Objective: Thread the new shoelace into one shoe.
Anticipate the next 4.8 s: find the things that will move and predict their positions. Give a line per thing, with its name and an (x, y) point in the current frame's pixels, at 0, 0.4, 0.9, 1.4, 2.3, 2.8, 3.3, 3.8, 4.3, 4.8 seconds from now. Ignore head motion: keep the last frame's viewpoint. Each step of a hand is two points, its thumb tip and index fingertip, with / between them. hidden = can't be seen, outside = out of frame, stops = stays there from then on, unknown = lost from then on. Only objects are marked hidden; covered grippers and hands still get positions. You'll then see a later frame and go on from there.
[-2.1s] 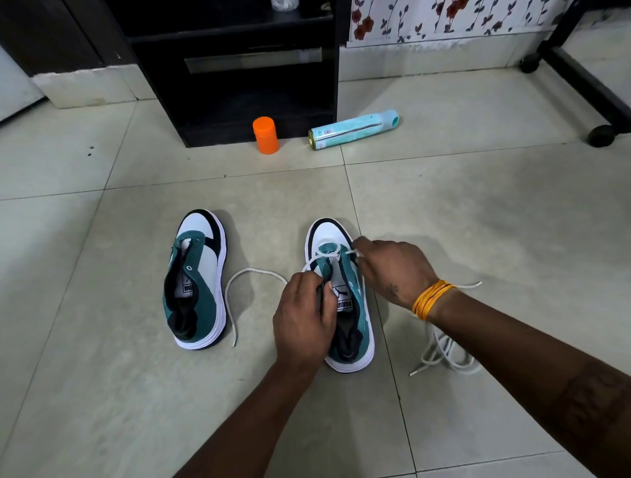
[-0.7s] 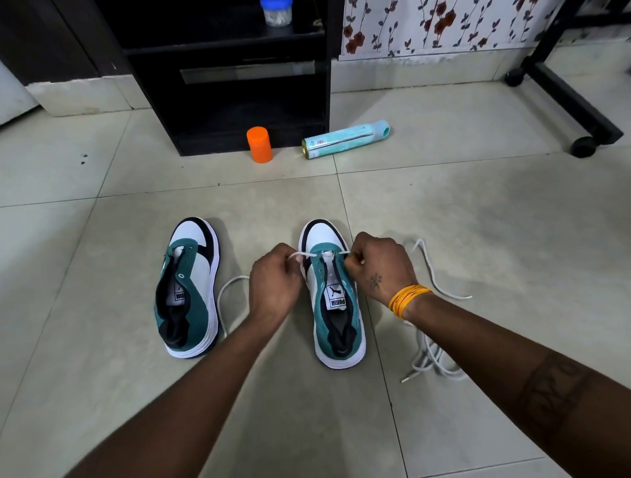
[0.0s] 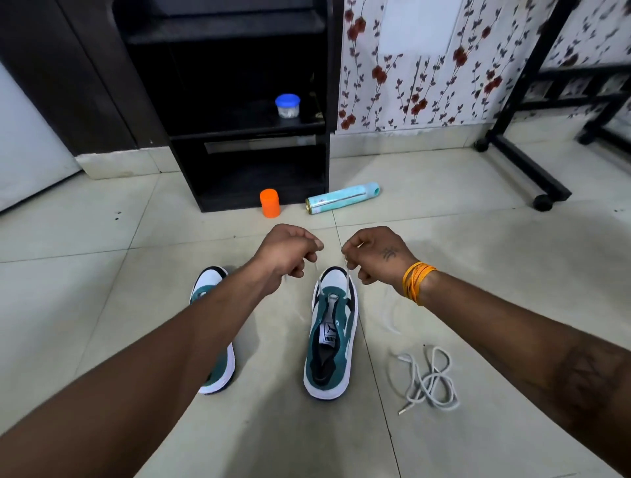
white shoelace: (330, 278) (326, 240) (332, 199) (325, 197) (332, 175) (330, 179) (335, 288) (318, 289) (318, 288) (320, 294)
teal, white and black sneaker: (330, 333) (330, 333) (330, 333) (330, 333) (330, 333) (330, 333) (330, 333) (330, 333) (342, 331) (347, 332)
left hand: (314, 247)/(319, 249) (332, 180)/(336, 182) (331, 99)/(356, 118) (337, 109)/(338, 110) (348, 56)/(349, 58) (344, 56)/(349, 59) (325, 205)/(324, 207) (295, 324)/(297, 323) (331, 309)/(327, 307) (323, 305)/(328, 310)
right hand: (354, 252)/(347, 257) (355, 183)/(352, 191) (364, 114)/(357, 119) (363, 103)/(362, 101) (363, 51)/(362, 61) (366, 55)/(367, 54) (369, 200)/(366, 199) (361, 297)/(356, 296) (350, 296)/(346, 297) (342, 302)/(337, 303)

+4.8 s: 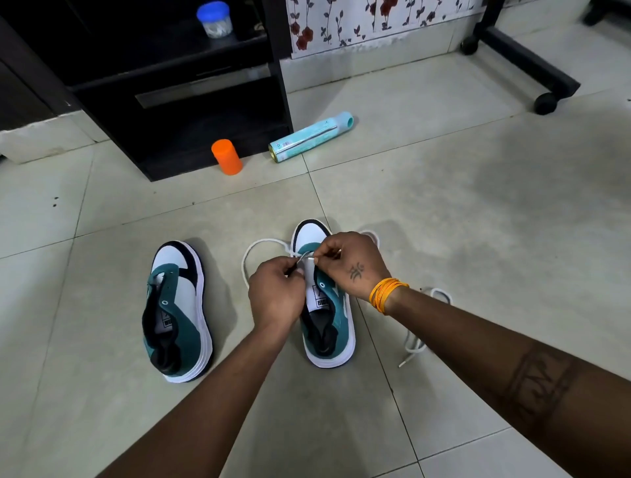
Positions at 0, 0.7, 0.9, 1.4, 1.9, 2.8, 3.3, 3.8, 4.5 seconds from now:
white shoelace: (293, 253) (298, 259) (299, 259) (297, 259) (297, 263) (296, 269) (295, 271) (292, 264) (289, 264)
left hand: (298, 266)/(304, 271) (293, 266)/(301, 264) (292, 267)/(298, 265) (284, 294)/(281, 288) (296, 275)/(297, 281) (278, 296)/(275, 300) (278, 289)/(278, 287) (287, 272)/(291, 282) (282, 245)/(286, 246)
right hand: (320, 258)/(314, 261) (312, 263)/(306, 264) (317, 272)/(309, 258) (335, 281)/(326, 262) (334, 282)/(325, 264) stops

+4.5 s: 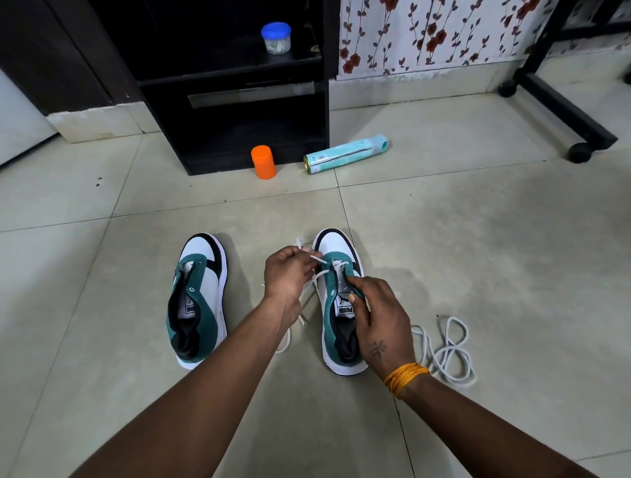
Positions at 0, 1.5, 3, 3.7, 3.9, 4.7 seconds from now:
white shoelace: (314, 270) (289, 296) (337, 266) stops
teal, white and black sneaker: (340, 302) (340, 320) (342, 301) stops
left hand: (309, 251)/(313, 252) (287, 176)/(308, 182) (331, 270)/(330, 275) (334, 270)/(341, 265) stops
right hand: (355, 293)/(350, 279) (288, 243)/(292, 244) (353, 290)/(350, 272) (350, 292)/(347, 271) stops

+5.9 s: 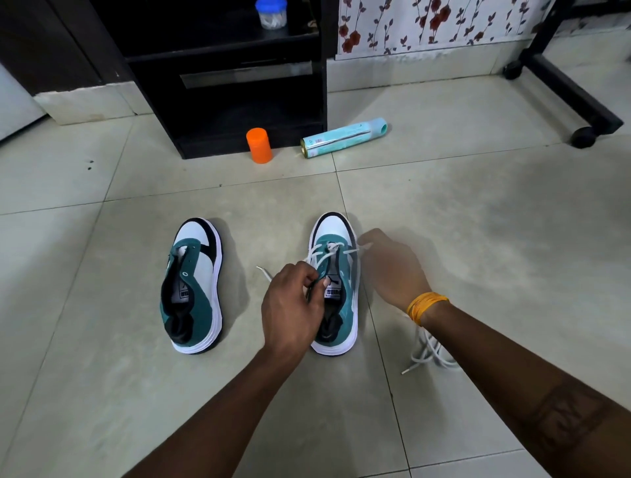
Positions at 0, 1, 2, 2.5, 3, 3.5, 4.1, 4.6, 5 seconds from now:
white shoelace: (333, 251) (326, 250) (330, 249) (329, 250) (337, 252) (343, 256) (326, 255) (308, 242) (323, 235)
left hand: (322, 279)/(314, 284) (317, 279)/(308, 288) (318, 279)/(308, 288) (313, 281)/(307, 288) (319, 268)/(311, 263) (329, 250)/(340, 245) (329, 236)/(330, 234) (329, 237)/(329, 233) (324, 234)/(326, 227)
right hand: (364, 253)/(360, 247) (375, 263)/(374, 251) (369, 264)/(368, 249) (362, 257)/(365, 256) (360, 251)/(352, 251) (350, 246)/(338, 241) (335, 239)/(331, 237) (336, 234)/(334, 237) (338, 231)/(338, 233)

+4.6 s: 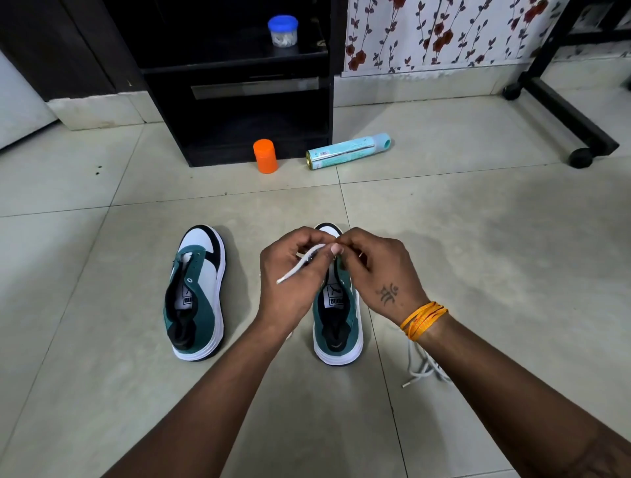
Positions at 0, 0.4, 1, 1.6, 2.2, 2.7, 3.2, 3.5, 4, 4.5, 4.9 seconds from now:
white shoelace: (314, 252) (329, 245) (335, 253) (335, 259) (326, 260) stops
left hand: (334, 248)/(334, 244) (329, 245)/(332, 238) (328, 253)/(326, 249) (334, 283)/(326, 266) (318, 280)/(328, 265) (315, 281)/(326, 267) (315, 265)/(322, 269) (322, 268)/(325, 263) (315, 267)/(321, 263) (300, 272)/(303, 283) (298, 289)/(301, 291)
right hand: (342, 245)/(339, 248) (343, 243)/(343, 245) (348, 254)/(341, 237) (348, 260)/(345, 262) (334, 266)/(332, 266) (334, 265)/(332, 268) (332, 265)/(329, 267) (334, 268)/(329, 270) (328, 269)/(324, 266) (333, 293)/(335, 276) (340, 290)/(331, 267)

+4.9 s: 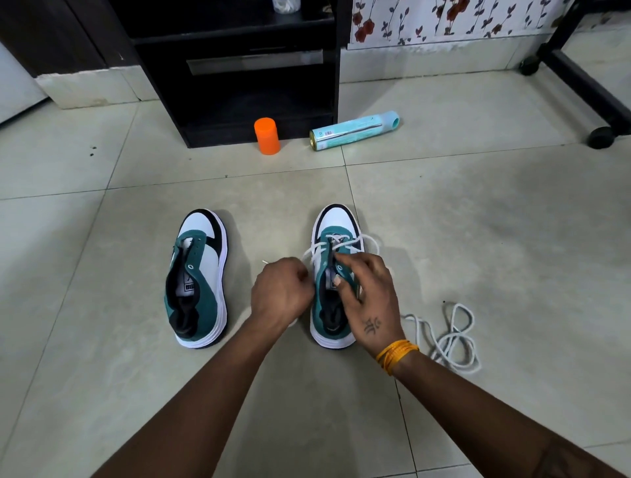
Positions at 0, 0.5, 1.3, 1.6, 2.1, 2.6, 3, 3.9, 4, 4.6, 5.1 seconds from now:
white shoelace: (333, 245) (330, 244) (326, 249) (324, 249) (324, 249) (325, 250) (326, 247) (319, 254) (316, 259) stops
left hand: (303, 275)/(306, 277) (307, 275)/(300, 274) (304, 266)/(302, 278) (308, 271)/(300, 282) (309, 269)/(306, 274) (315, 261)/(314, 267) (313, 247)/(313, 252) (316, 217)/(316, 242) (323, 213)/(321, 240) (311, 196)/(306, 227) (317, 206)/(312, 230)
right hand: (347, 277)/(338, 253) (345, 272)/(337, 255) (349, 272)/(338, 258) (349, 272)/(338, 259) (351, 272)/(338, 259) (354, 272)/(342, 259) (361, 266)/(349, 254) (346, 244)/(338, 230) (333, 236)/(325, 225) (321, 222)/(319, 221) (328, 221)/(324, 225)

